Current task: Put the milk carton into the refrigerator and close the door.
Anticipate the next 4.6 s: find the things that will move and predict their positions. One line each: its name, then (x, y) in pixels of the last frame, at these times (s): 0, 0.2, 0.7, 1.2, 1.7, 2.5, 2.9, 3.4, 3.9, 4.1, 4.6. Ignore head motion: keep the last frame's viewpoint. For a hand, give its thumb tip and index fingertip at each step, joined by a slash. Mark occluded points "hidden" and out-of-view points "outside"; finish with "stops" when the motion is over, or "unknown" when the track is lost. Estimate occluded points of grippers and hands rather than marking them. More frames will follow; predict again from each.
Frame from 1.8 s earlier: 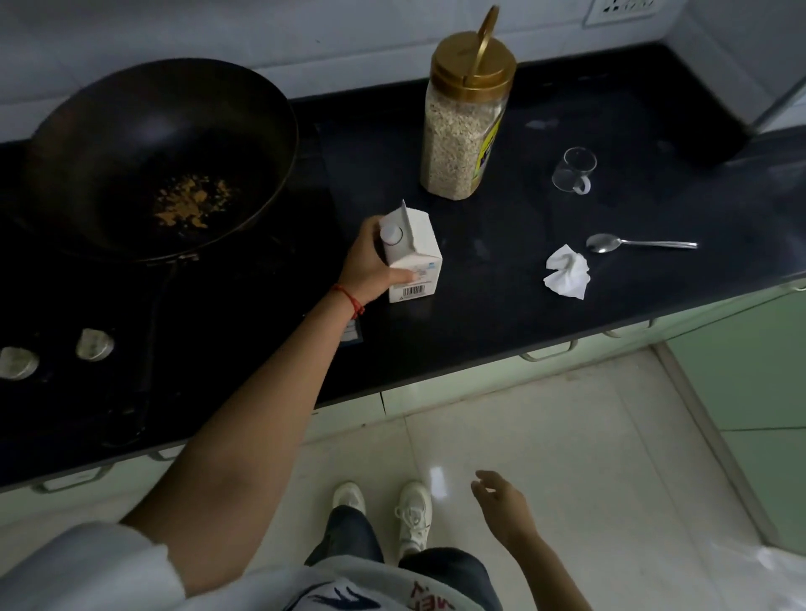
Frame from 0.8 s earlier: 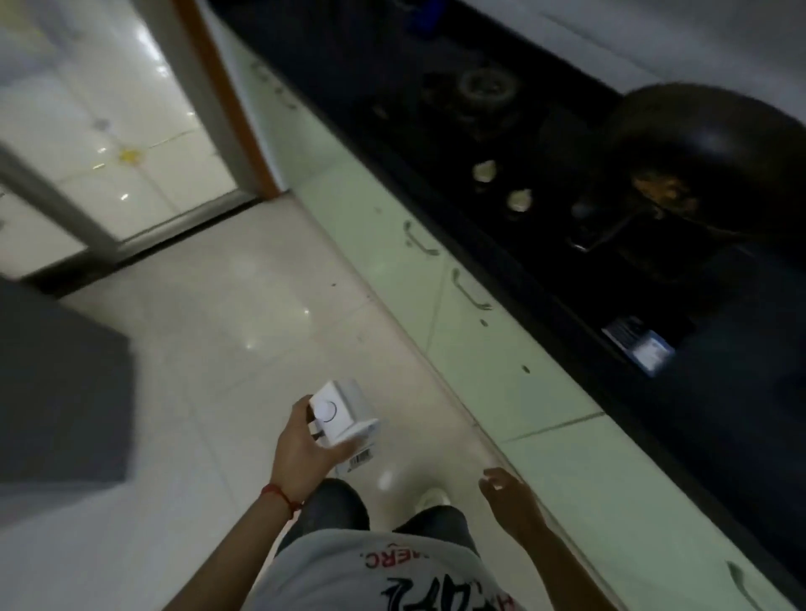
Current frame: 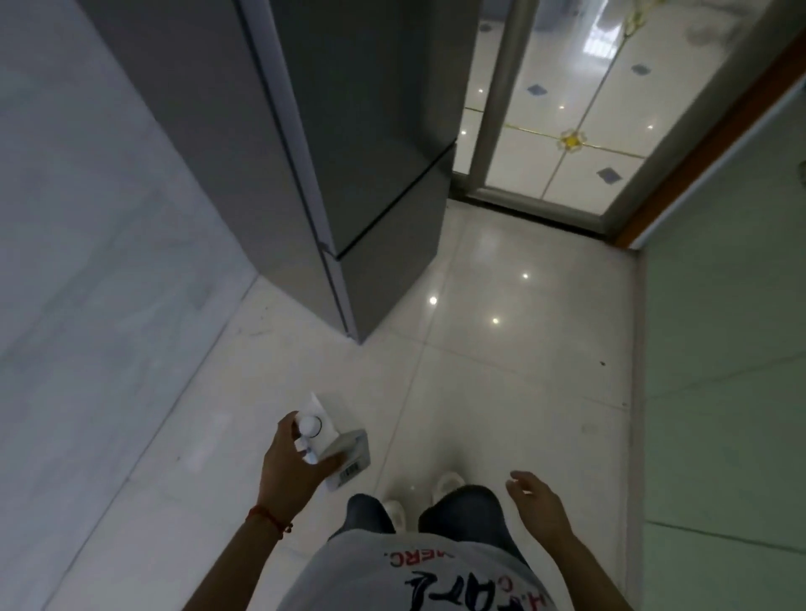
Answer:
white and blue milk carton: (332, 442) (314, 376) (258, 319) (225, 249) (222, 197) (217, 146) (197, 121) (266, 91) outside outside outside
grey upper refrigerator door: (374, 101) (374, 101) (374, 101) (374, 101) outside outside outside outside outside outside outside
left hand: (349, 452)/(318, 416) (329, 380)/(288, 355) (273, 321)/(223, 308) (239, 253)/(195, 229) (238, 207)/(195, 170) (237, 152)/(195, 123) (229, 148)/(165, 82) (280, 124)/(239, 55) outside outside outside
right hand: (509, 485)/(508, 479) (480, 424)/(481, 421) (361, 229)/(364, 214) (276, 82)/(330, 37) (281, 94)/(329, 26) (264, 26)/outside (264, 21)/outside (404, 65)/(460, 5) outside outside outside

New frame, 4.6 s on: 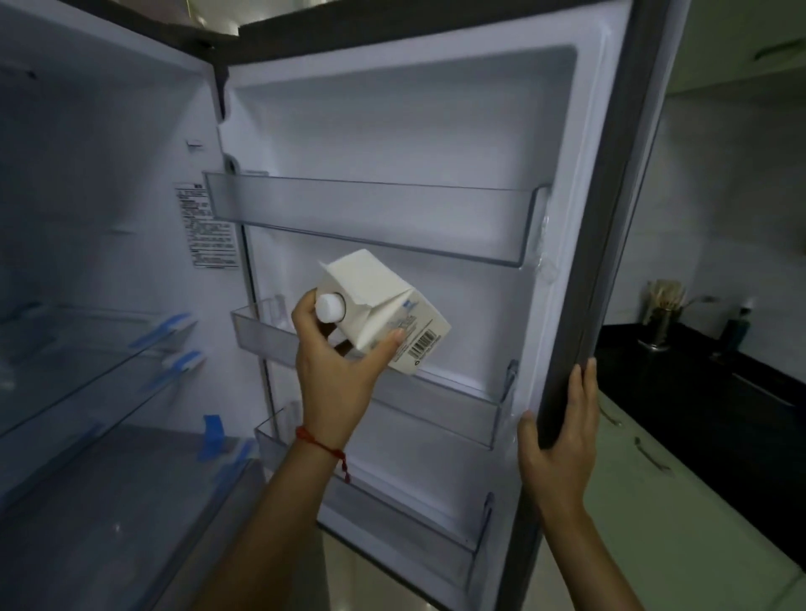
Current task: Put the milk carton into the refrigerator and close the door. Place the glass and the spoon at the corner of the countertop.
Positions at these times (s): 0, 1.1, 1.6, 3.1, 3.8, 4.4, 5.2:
white and blue milk carton: (383, 312) (404, 341) (404, 341) hidden hidden hidden hidden
grey upper refrigerator door: (422, 283) (411, 299) (401, 343) outside stops
left hand: (406, 333)/(341, 288) (458, 407)/(460, 394) (261, 494)/(285, 449) outside outside unknown
right hand: (531, 404)/(576, 362) (534, 424)/(570, 381) (494, 495)/(504, 429) outside unknown

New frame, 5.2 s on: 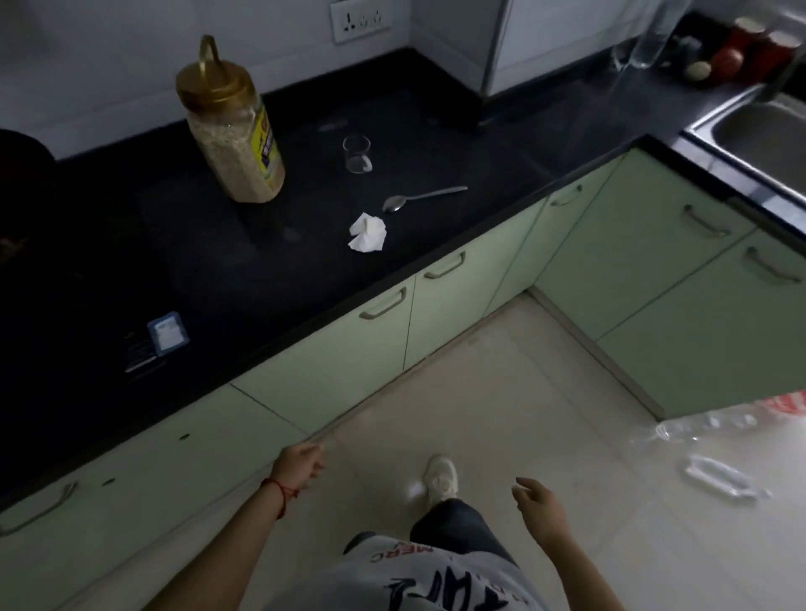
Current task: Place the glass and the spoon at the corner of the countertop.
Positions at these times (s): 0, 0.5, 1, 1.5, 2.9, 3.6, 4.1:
small clear glass with handle: (358, 154) (358, 154) (358, 154) (358, 154) (346, 177) (383, 582) outside
metal spoon: (422, 196) (422, 196) (422, 196) (433, 204) (449, 168) (357, 337) (249, 527)
left hand: (322, 447)/(326, 456) (340, 408)/(344, 412) (339, 366)/(345, 366) (348, 303)/(360, 297) (368, 170)/(334, 159) (387, 539)/(352, 604) outside
right hand: (512, 489)/(514, 484) (472, 283)/(467, 281) (397, 191)/(392, 182) (398, 209)/(397, 203) (423, 148)/(421, 149) (319, 360)/(316, 368) (203, 566)/(188, 587)

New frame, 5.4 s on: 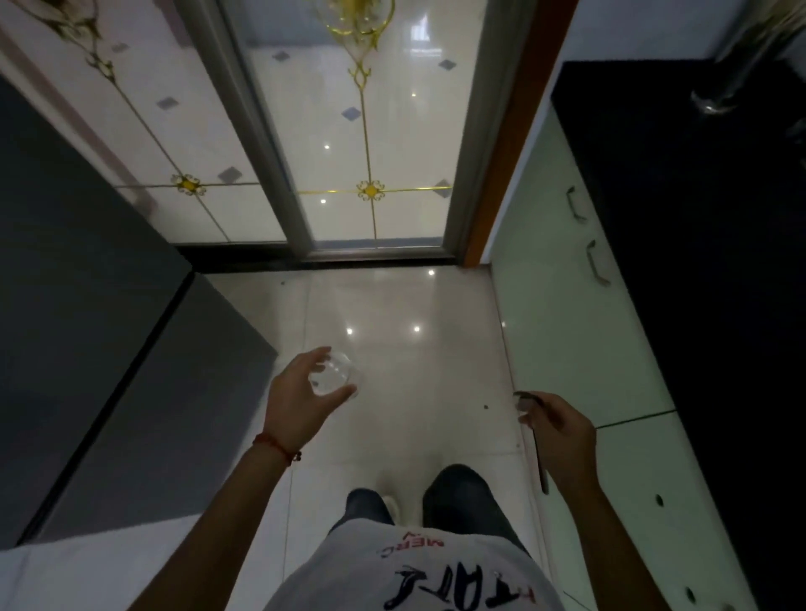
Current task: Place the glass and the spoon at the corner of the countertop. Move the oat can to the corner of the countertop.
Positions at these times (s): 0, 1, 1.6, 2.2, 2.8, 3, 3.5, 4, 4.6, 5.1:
small clear glass with handle: (332, 374) (474, 130) (572, 83) (613, 74) (619, 79) (634, 71) (669, 81) (683, 85) stops
metal spoon: (535, 441) (566, 173) (627, 133) outside (782, 22) (787, 25) (787, 25) (787, 25) (787, 25) hidden
left hand: (354, 385)/(331, 344) (483, 139)/(484, 108) (579, 85)/(586, 67) (621, 77)/(625, 56) (634, 77)/(629, 68) (654, 63)/(640, 68) (678, 84)/(676, 68) (687, 89)/(689, 71) (643, 94)/(640, 105) (634, 157)/(644, 165)
right hand: (523, 403)/(517, 396) (567, 153)/(565, 136) (651, 103)/(648, 102) outside (780, 11)/(785, 9) (747, 60)/(769, 53) (687, 117)/(692, 131) (680, 127)/(685, 137) (672, 151)/(693, 152) (595, 249)/(613, 262)

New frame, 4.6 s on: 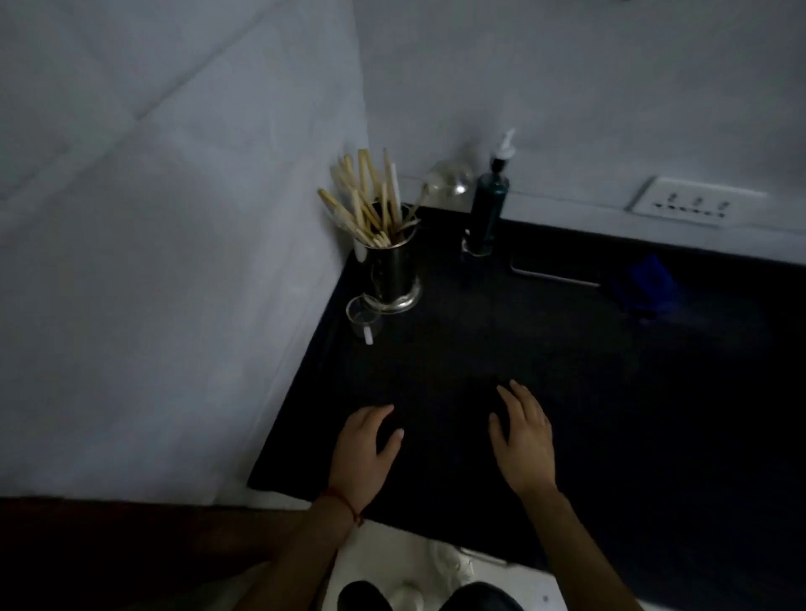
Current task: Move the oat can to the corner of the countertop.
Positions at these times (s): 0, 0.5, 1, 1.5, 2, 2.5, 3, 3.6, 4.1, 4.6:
left hand: (405, 424)/(394, 405) (540, 533)/(544, 511) outside outside outside outside outside outside outside outside
right hand: (492, 415)/(498, 387) outside outside outside outside unknown

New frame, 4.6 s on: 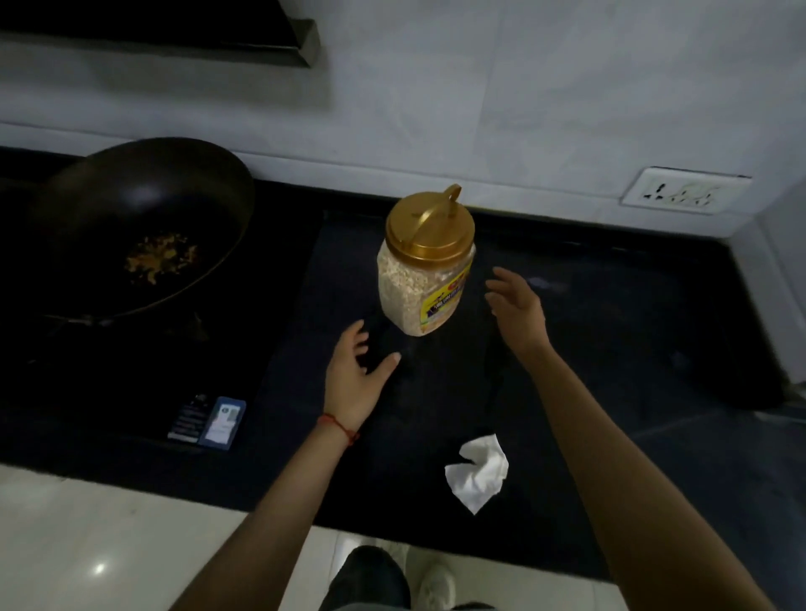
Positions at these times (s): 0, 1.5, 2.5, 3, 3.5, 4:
oat jar with gold lid: (426, 267) (431, 374) outside outside outside outside
left hand: (398, 354)/(364, 319) (422, 404)/(380, 359) outside outside outside outside
right hand: (489, 291)/(494, 268) (476, 366)/(477, 310) outside outside outside outside

